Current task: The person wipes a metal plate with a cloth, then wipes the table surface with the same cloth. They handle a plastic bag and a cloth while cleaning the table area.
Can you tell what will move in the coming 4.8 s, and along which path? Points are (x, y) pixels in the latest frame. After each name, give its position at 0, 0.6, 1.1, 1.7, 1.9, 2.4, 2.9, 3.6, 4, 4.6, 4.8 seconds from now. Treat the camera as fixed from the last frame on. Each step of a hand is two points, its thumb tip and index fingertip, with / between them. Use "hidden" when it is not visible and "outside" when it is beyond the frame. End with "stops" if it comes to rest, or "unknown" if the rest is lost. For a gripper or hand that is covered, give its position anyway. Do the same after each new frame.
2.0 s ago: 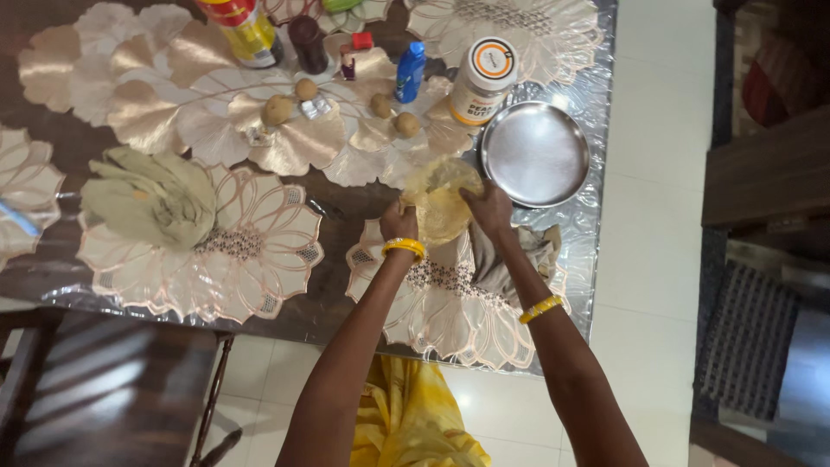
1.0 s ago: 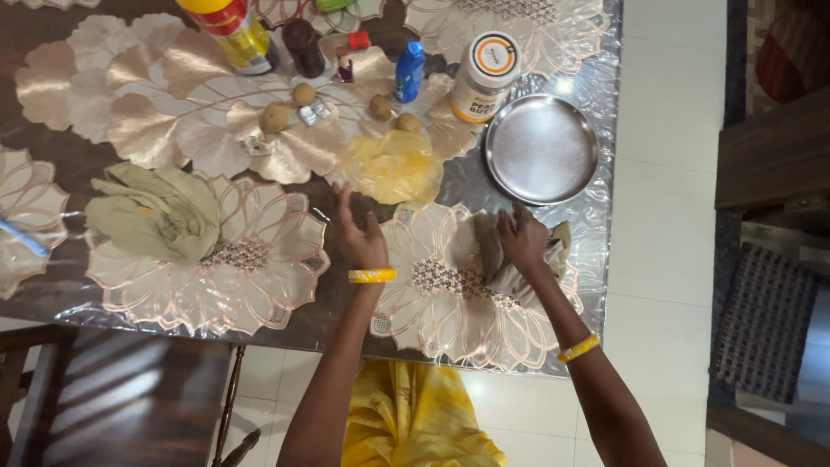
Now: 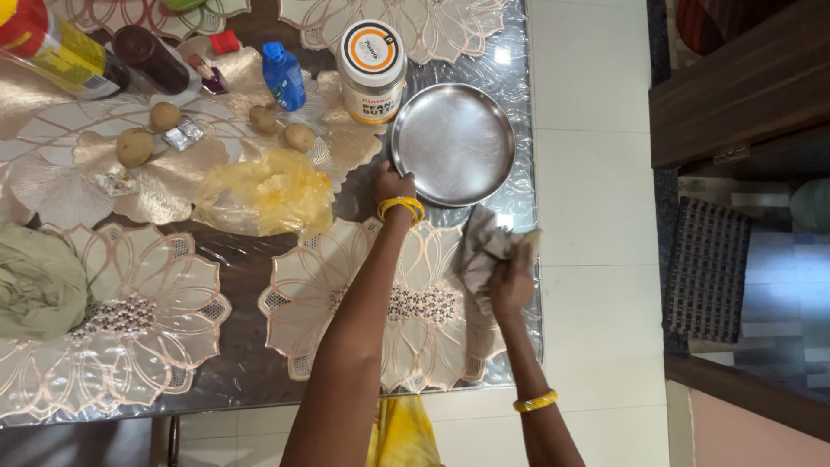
round steel plate: (453, 144) (422, 216) (306, 453) outside outside (312, 407) (302, 411) (305, 429) (300, 428) (295, 433) (290, 445)
grey-brown wiping cloth: (494, 258) (505, 271) (422, 242) (403, 255) (394, 250) (299, 319) (265, 419) (332, 296) (266, 429) (345, 368) (291, 450)
left hand: (411, 176)/(388, 163) (379, 258)/(379, 242) outside outside outside (295, 450)/(293, 440) (289, 455)/(289, 444) outside outside/(287, 466) outside outside
right hand: (502, 257)/(510, 245) (475, 259)/(497, 239) (406, 243)/(407, 215) (390, 248)/(394, 227) (372, 250)/(382, 231) (297, 324)/(282, 307) (276, 433)/(246, 427) (314, 293)/(319, 274) (265, 446)/(232, 429) (332, 364)/(340, 340) (278, 457)/(255, 439)

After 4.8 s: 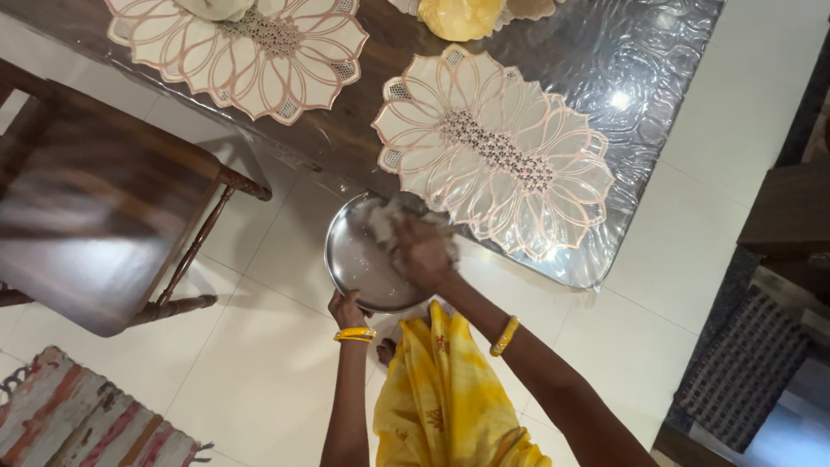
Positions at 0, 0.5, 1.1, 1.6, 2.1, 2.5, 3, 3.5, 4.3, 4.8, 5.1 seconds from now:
round steel plate: (385, 252) (381, 252) (394, 219) (357, 163) (323, 225) (358, 195) (354, 206) (341, 217) (337, 115) (405, 86) (435, 52)
grey-brown wiping cloth: (412, 236) (499, 171) (475, 143) (476, 85) (465, 63) (397, 139) (447, 134) (374, 165) (494, 99) (498, 133) (498, 133)
left hand: (357, 291)/(356, 280) (354, 296)/(350, 284) (363, 266)/(362, 256) (332, 208)/(328, 201) (301, 264)/(301, 263) (325, 226)/(326, 223) (320, 238)/(322, 231) (310, 251)/(310, 246) (306, 161)/(300, 149) (359, 121)/(357, 110) (377, 82)/(380, 76)
right hand: (395, 240)/(390, 213) (483, 170)/(489, 148) (491, 140)/(491, 121) (480, 67)/(483, 46) (439, 60)/(447, 38) (370, 144)/(367, 128) (441, 125)/(442, 98) (358, 165)/(356, 141) (504, 72)/(514, 66) (513, 39)/(490, 54) (509, 39)/(497, 52)

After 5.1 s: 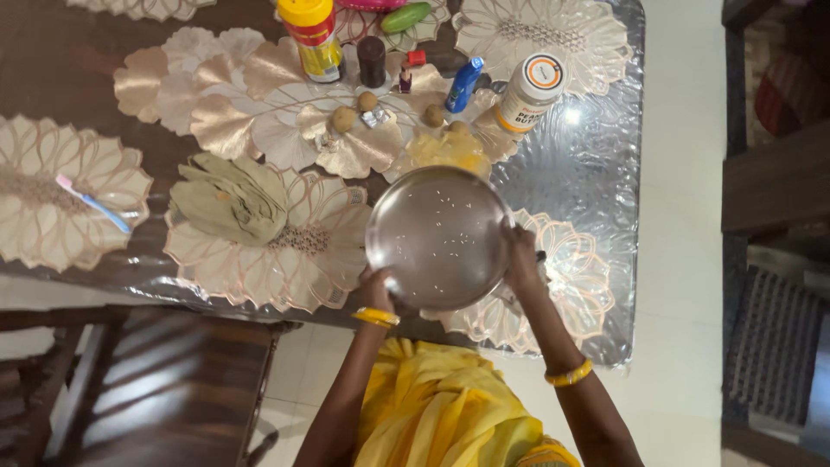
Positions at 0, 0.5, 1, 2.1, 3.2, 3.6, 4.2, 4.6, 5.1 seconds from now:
yellow plastic bag: (446, 152) (446, 152) (431, 161) (412, 164) (404, 158) (419, 159) (428, 161) stops
round steel plate: (438, 237) (482, 203) (511, 161) (483, 152) (468, 126) (475, 114) (553, 169) (547, 168) (538, 162)
left hand: (390, 269)/(391, 261) (396, 188)/(398, 176) (423, 166)/(411, 153) (409, 162)/(405, 141) (405, 172)/(397, 128) (405, 172)/(397, 130) (394, 165)/(392, 138) (394, 165)/(390, 144) (391, 173)/(388, 153)
right hand: (504, 221)/(496, 229) (540, 239)/(541, 241) (564, 201)/(561, 197) (535, 170)/(529, 171) (517, 153)/(511, 157) (522, 149)/(515, 160) (582, 221)/(581, 221) (564, 230)/(553, 244) (457, 212)/(459, 214)

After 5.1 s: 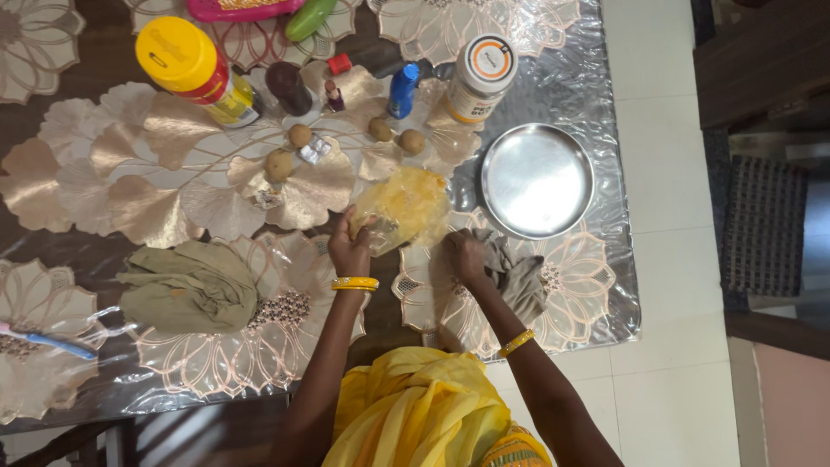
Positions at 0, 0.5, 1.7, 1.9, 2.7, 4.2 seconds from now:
dark brown potato: (380, 128) (380, 128) (380, 128) (380, 128) (380, 128) (418, 179)
round brown potato: (411, 141) (411, 141) (411, 141) (411, 141) (392, 154) (432, 210)
left hand: (366, 227)/(355, 205) (367, 227)/(360, 209) (368, 224)/(362, 203) (373, 226)/(373, 202) (305, 186)/(302, 176) (305, 174)/(299, 145)
right hand: (447, 239)/(449, 240) (440, 251)/(442, 255) (421, 218)/(413, 204) (441, 210)/(431, 203) (401, 157)/(405, 153) (419, 192)/(416, 188)

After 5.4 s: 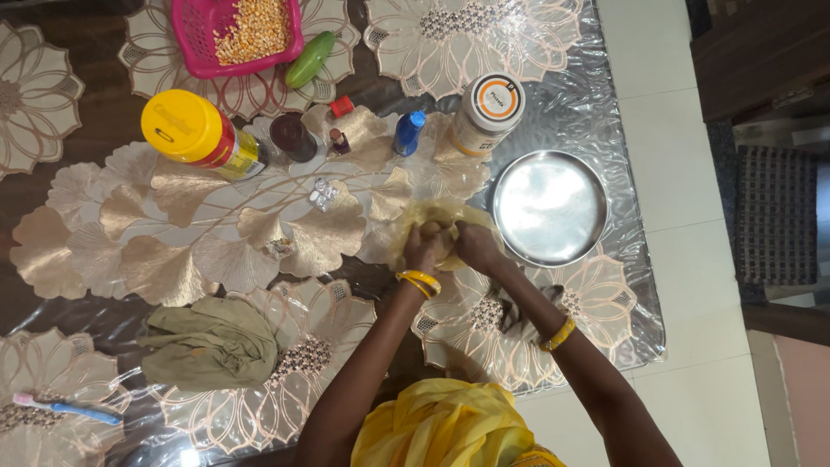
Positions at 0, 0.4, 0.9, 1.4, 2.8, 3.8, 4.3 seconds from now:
yellow plastic bag: (445, 228) (444, 244) (432, 254) (424, 249) (451, 244) (446, 241) (445, 253)
small crumpled clear wrapper: (280, 246) (280, 246) (287, 252) (295, 250) (409, 245) (411, 242) (442, 243)
left hand: (433, 224)/(416, 217) (441, 252)/(416, 231) (289, 262)/(275, 250) (293, 247)/(289, 242) (418, 245)/(408, 227) (417, 251)/(411, 229) (406, 270)/(394, 242)
right hand: (456, 239)/(459, 233) (465, 261)/(470, 259) (401, 264)/(396, 254) (399, 273)/(395, 263) (435, 233)/(436, 227) (421, 251)/(430, 233) (474, 258)/(500, 228)

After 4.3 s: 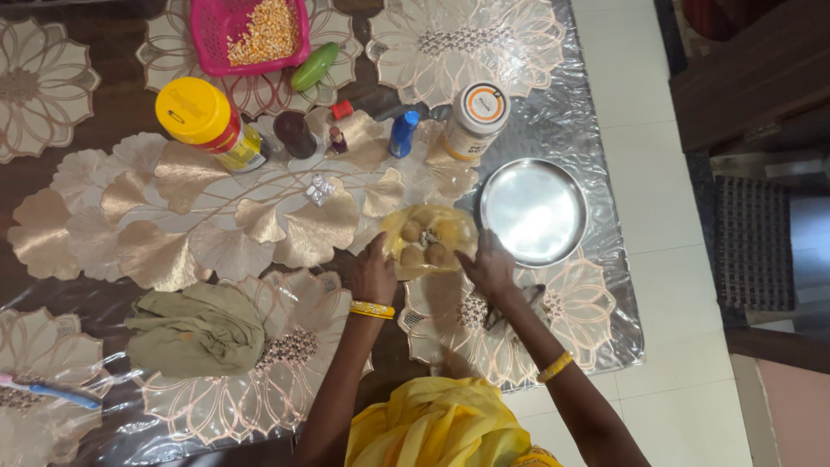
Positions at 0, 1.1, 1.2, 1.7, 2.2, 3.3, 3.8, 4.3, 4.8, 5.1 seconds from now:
yellow plastic bag: (428, 241) (419, 245) (424, 244) (425, 239) (429, 239) (438, 245) (426, 253) (426, 266) (474, 214) (547, 295)
left hand: (391, 261)/(381, 233) (385, 265)/(371, 246) (391, 262)/(379, 237) (389, 240)/(382, 221) (426, 247)/(414, 207) (431, 259)/(431, 253) (431, 263)/(428, 253) (414, 253)/(410, 244) (456, 201)/(451, 202) (530, 271)/(528, 265)
right hand: (458, 252)/(483, 224) (459, 240)/(454, 238) (466, 238)/(463, 235) (458, 233)/(457, 215) (438, 230)/(436, 230) (472, 222)/(469, 214) (448, 258)/(441, 258) (456, 248)/(455, 248) (449, 265)/(448, 265) (467, 260)/(457, 254)

